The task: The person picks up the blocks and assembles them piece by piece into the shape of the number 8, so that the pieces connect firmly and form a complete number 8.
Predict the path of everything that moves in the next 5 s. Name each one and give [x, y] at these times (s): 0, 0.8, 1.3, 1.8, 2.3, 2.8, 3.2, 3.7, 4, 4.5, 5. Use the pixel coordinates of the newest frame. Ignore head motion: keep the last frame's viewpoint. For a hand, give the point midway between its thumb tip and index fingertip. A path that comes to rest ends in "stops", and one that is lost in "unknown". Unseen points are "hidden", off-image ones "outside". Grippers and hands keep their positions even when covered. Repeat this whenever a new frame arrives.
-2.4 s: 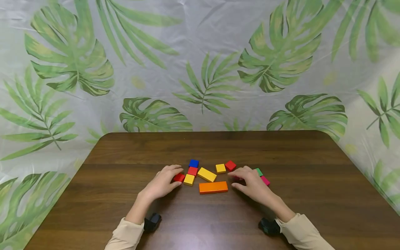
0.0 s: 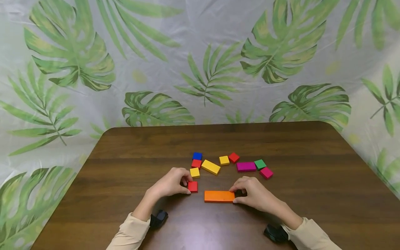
long orange block: [219, 197] [216, 203] stops
red square block: [193, 186] [201, 190] stops
yellow square block: [195, 172] [195, 172] [195, 172] [195, 172] [195, 172] [195, 172] [194, 172] [197, 174] [198, 174] [199, 175] [200, 179]
left hand: [194, 188] [201, 192] [200, 193] [201, 194] [201, 192] [194, 173] [195, 170] [196, 173] [199, 171] [200, 172] [202, 176]
right hand: [233, 196] [230, 203] stops

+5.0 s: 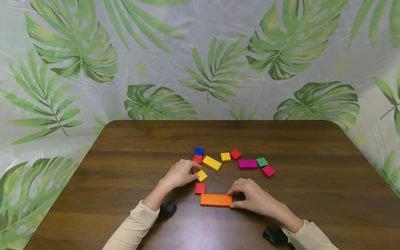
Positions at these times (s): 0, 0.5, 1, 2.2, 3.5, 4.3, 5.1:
pink square block: [268, 171] [268, 171] [268, 171] [268, 171] [268, 171] [251, 181] [233, 187]
left hand: [203, 173] [203, 174] [204, 175] [205, 188] [206, 192] stops
right hand: [230, 201] [230, 201] [230, 201] [240, 186] [270, 172] [254, 180] [238, 186]

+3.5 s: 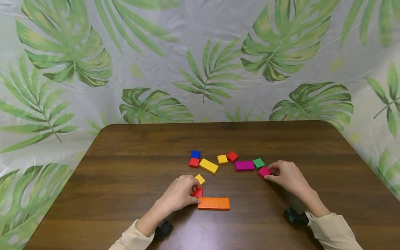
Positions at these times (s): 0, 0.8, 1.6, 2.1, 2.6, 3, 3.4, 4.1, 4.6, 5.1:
pink square block: [264, 172] [247, 183] [230, 189] [227, 192] stops
right hand: [267, 173] [251, 182] [235, 188] [231, 191] [231, 191] [231, 191] [234, 189] [257, 163] [260, 160] [261, 164]

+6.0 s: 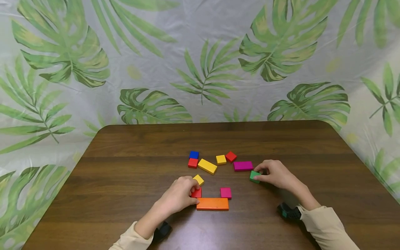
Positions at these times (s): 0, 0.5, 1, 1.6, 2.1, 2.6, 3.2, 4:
green square block: [255, 176] [243, 178] [234, 178] [225, 178] stops
right hand: [255, 175] [245, 177] [236, 179] [226, 178] stops

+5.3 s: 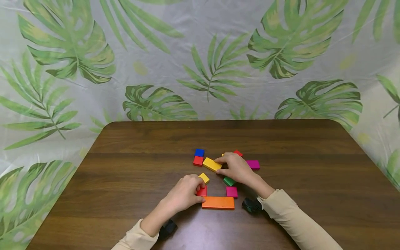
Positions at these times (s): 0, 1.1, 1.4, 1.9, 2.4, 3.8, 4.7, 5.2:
yellow rectangular block: [212, 165] [215, 168] [216, 171] stops
right hand: [218, 167] [218, 167] [220, 169] [220, 170] [219, 170] [221, 168] [235, 184] [233, 195]

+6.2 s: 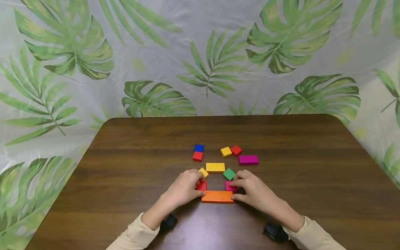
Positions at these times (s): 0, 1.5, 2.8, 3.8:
red square block: [198, 156] [198, 156] [198, 157] [190, 166]
left hand: [207, 188] [198, 164] [201, 155] [192, 166]

